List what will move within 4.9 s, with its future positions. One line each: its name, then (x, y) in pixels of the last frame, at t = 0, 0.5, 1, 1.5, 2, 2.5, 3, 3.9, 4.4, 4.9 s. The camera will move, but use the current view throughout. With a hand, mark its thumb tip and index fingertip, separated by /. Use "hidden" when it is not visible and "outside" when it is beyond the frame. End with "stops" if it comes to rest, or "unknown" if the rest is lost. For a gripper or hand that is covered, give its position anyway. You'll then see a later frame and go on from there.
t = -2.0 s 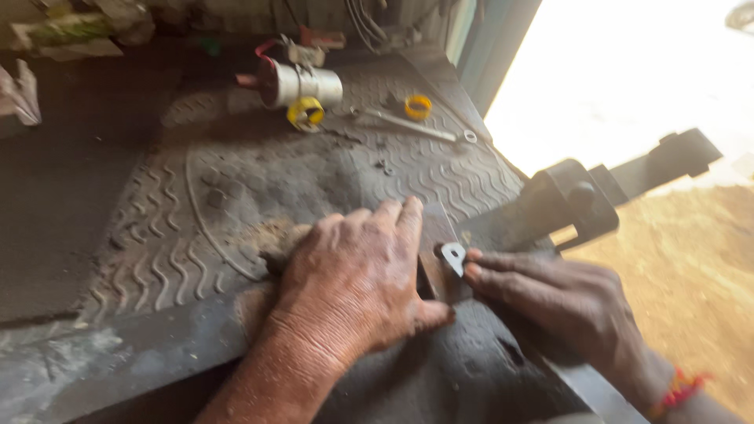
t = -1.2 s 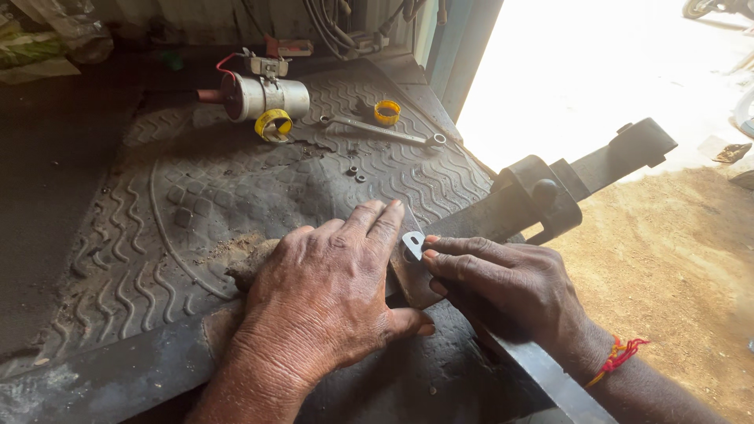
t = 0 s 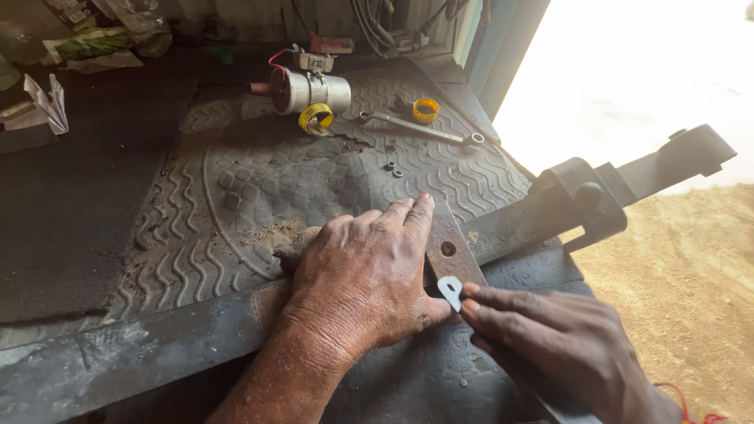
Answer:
long flat hacksaw blade: (568, 412) (602, 366) (650, 279) (634, 258) (640, 237) (642, 236) (612, 265) (635, 263) (651, 256) (667, 313)
left hand: (445, 314)/(414, 196) (454, 324)/(414, 198) (459, 322)/(412, 196) (461, 320)/(417, 200) (460, 323)/(415, 197) (459, 321)/(414, 196) (455, 322)/(416, 200) stops
right hand: (475, 335)/(470, 313) (491, 317)/(481, 282) (548, 260)/(526, 252) (525, 254)/(504, 235) (514, 236)/(492, 224) (525, 244)/(496, 231) (508, 273)/(479, 259) (514, 250)/(490, 241) (512, 246)/(496, 244) (533, 299)/(529, 277)

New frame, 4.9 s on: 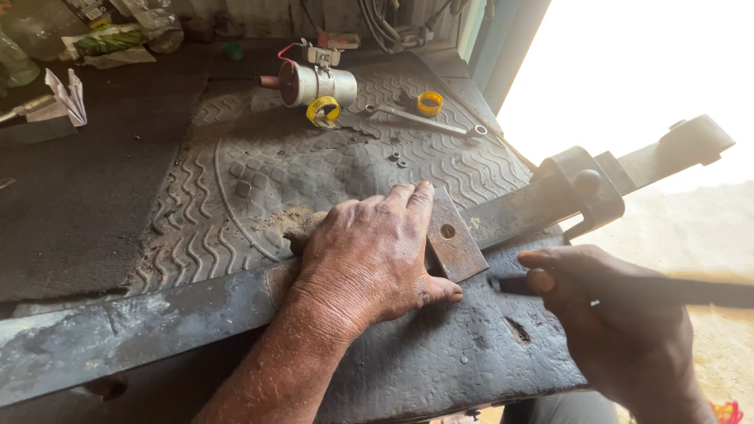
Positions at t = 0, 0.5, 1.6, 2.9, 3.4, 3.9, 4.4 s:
long flat hacksaw blade: (666, 290) (675, 294) (708, 257) (652, 289) (651, 264) (655, 283) (671, 242)
left hand: (460, 302)/(421, 178) (464, 299)/(419, 174) (459, 298)/(416, 175) (460, 300)/(418, 176) (455, 300)/(412, 181) (456, 295)/(413, 174) (465, 302)/(412, 201)
right hand: (536, 278)/(533, 258) (598, 281)/(584, 286) (577, 255)/(561, 257) (557, 260)/(538, 253) (569, 241)/(540, 251) (577, 252)/(544, 270) (624, 221)/(572, 251)

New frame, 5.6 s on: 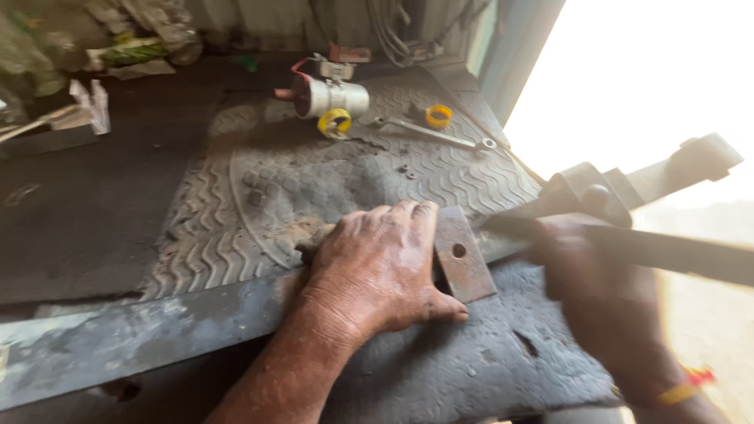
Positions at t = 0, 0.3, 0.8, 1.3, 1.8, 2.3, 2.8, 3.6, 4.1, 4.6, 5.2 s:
long flat hacksaw blade: (648, 250) (643, 277) (659, 307) (646, 305) (644, 303) (644, 301) (647, 298) (628, 282) (621, 272) (628, 275) (629, 290)
rusty metal shackle plate with hole: (461, 253) (462, 256) (461, 260) (463, 260) (465, 260) (464, 258) (470, 268) stops
left hand: (465, 317)/(420, 229) (466, 321)/(422, 226) (462, 330)/(426, 211) (466, 332)/(432, 208) (463, 331)/(429, 222) (452, 325)/(446, 200) (476, 344)/(425, 236) (467, 340)/(428, 233) (466, 337)/(424, 236) (462, 335)/(427, 226) (462, 336)/(426, 229)
right hand: (545, 250)/(531, 245) (555, 242)/(530, 264) (576, 247)/(544, 230) (568, 257)/(539, 244) (555, 256)/(537, 234) (565, 247)/(545, 232) (570, 247)/(550, 235) (530, 248)/(513, 246) (528, 248)/(511, 252) (531, 240)/(507, 258) (533, 248)/(513, 254)

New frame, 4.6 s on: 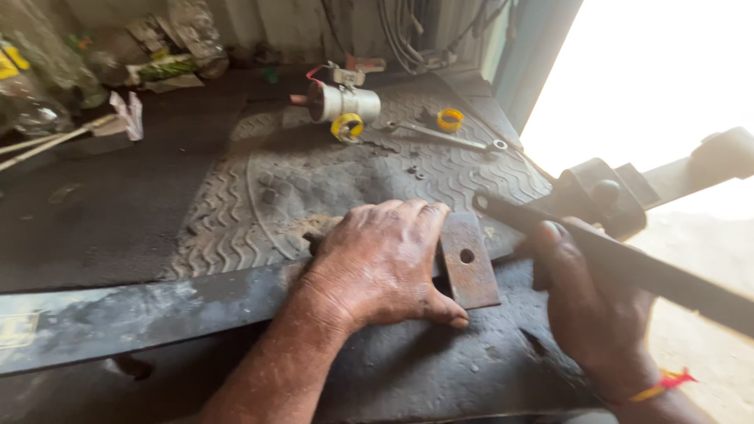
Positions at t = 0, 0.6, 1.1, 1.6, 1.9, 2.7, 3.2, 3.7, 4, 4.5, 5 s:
long flat hacksaw blade: (636, 267) (635, 281) (629, 273) (618, 270) (628, 281) (636, 281) (626, 284) (639, 325) (632, 316) (616, 338) (590, 365)
left hand: (464, 325)/(433, 220) (464, 326)/(432, 222) (463, 324)/(431, 224) (466, 324)/(437, 215) (466, 323)/(437, 222) (465, 334)/(444, 191) (468, 243)/(456, 218) (484, 334)/(445, 206) (477, 341)/(437, 222) (475, 334)/(441, 218) (473, 338)/(446, 211)
right hand: (536, 233)/(513, 253) (536, 239)/(518, 246) (534, 244)/(516, 244) (535, 244)/(518, 261) (525, 242)/(514, 253) (525, 237)/(531, 245) (518, 246)/(509, 252) (510, 281)/(508, 261) (503, 274)/(509, 275) (497, 278)/(498, 271) (487, 291)/(491, 279)

